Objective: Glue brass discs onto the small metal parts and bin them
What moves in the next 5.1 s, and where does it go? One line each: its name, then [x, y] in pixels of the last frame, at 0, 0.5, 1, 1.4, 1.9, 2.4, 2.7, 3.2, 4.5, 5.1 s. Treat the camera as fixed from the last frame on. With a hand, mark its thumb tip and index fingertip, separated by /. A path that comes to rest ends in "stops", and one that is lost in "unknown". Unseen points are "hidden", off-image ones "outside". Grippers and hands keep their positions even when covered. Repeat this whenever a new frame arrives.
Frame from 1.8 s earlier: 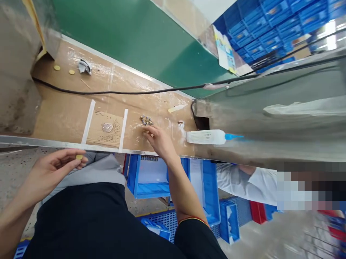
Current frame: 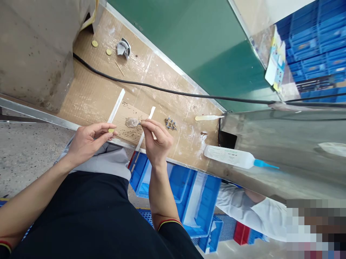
brass disc: [111, 130] [111, 131] [111, 131] [111, 130] [120, 140] [120, 141] [118, 148] [124, 147] [125, 148] [125, 150]
small metal part: [139, 122] [139, 121] [140, 120] [141, 118] [139, 139] [131, 142] [151, 143] [145, 146] [130, 148] [127, 149]
left hand: [116, 134]/[115, 127] [116, 134]/[115, 127] [116, 134]/[115, 127] [116, 133]/[115, 126] [126, 143]/[126, 135] [126, 144]/[126, 136] [121, 147]/[121, 146] [130, 150]/[131, 143] [126, 152]/[133, 142] [126, 152]/[132, 145]
right hand: [145, 126]/[138, 124] [145, 123]/[139, 122] [147, 121]/[140, 119] [148, 120]/[141, 117] [143, 142]/[142, 139] [136, 146]/[135, 144] [154, 144]/[156, 142] [148, 148]/[150, 147] [134, 152]/[134, 151] [134, 156]/[132, 155]

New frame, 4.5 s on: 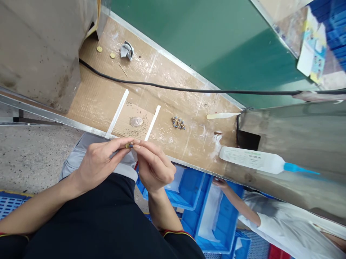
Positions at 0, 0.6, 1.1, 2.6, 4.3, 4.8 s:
brass disc: [128, 145] [127, 147] [129, 152] [145, 154] hidden hidden
small metal part: [131, 145] [129, 146] [131, 152] [146, 155] hidden hidden
left hand: [129, 149]/[135, 140] [128, 150]/[134, 142] [126, 153]/[134, 149] [141, 153]/[152, 145] [128, 155]/[128, 147] [97, 149]/[98, 143]
right hand: [136, 150]/[134, 147] [136, 154]/[132, 151] [133, 162]/[127, 163] [148, 154]/[149, 151] [198, 148]/[193, 149] [105, 49]/[116, 55]

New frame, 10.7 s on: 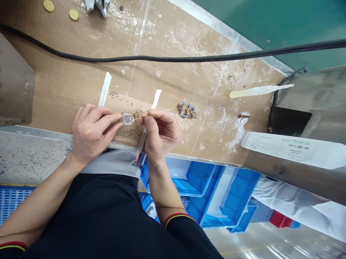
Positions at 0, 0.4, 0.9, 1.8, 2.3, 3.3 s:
right hand: [147, 118]/[148, 115] [145, 119]/[146, 115] [146, 119]/[146, 115] [147, 119]/[148, 116] [152, 117]/[153, 112] [141, 136]/[134, 135]

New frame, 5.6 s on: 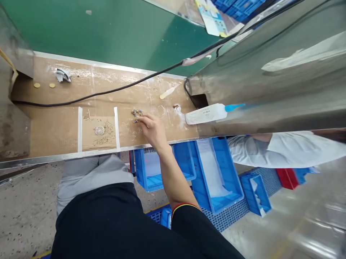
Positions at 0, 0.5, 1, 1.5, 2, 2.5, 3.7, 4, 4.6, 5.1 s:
brass disc: hidden hidden hidden [76, 170] [85, 157] [82, 145] [84, 145] [84, 145] [89, 148] [91, 151]
small metal part: [136, 120] [132, 127] [129, 132] [125, 128] [126, 130] [105, 130] [103, 131] [103, 132] [94, 147] [92, 151]

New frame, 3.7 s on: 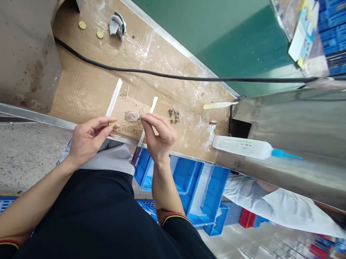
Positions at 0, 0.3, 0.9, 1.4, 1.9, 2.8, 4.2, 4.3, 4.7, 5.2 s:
brass disc: [112, 124] [113, 124] [120, 132] [122, 136] [122, 138] [127, 131] [95, 114] stops
small metal part: [139, 117] [140, 118] [130, 134] [127, 138] [126, 138] [127, 136] [94, 118] stops
bunch of small metal parts: outside outside outside outside outside outside [197, 23] [201, 28] [178, 70] [175, 78]
left hand: [115, 127]/[117, 120] [115, 127]/[117, 120] [126, 135]/[124, 125] [126, 139]/[128, 130] [122, 141]/[130, 132] [121, 133]/[122, 125] [94, 115]/[93, 108] stops
right hand: [145, 120]/[139, 118] [145, 119]/[139, 117] [136, 137]/[133, 132] [131, 140]/[129, 137] [131, 141]/[128, 137] [132, 147]/[142, 137] [188, 32]/[182, 40] [183, 49]/[178, 53] [218, 14]/[209, 23] [180, 44]/[179, 48]

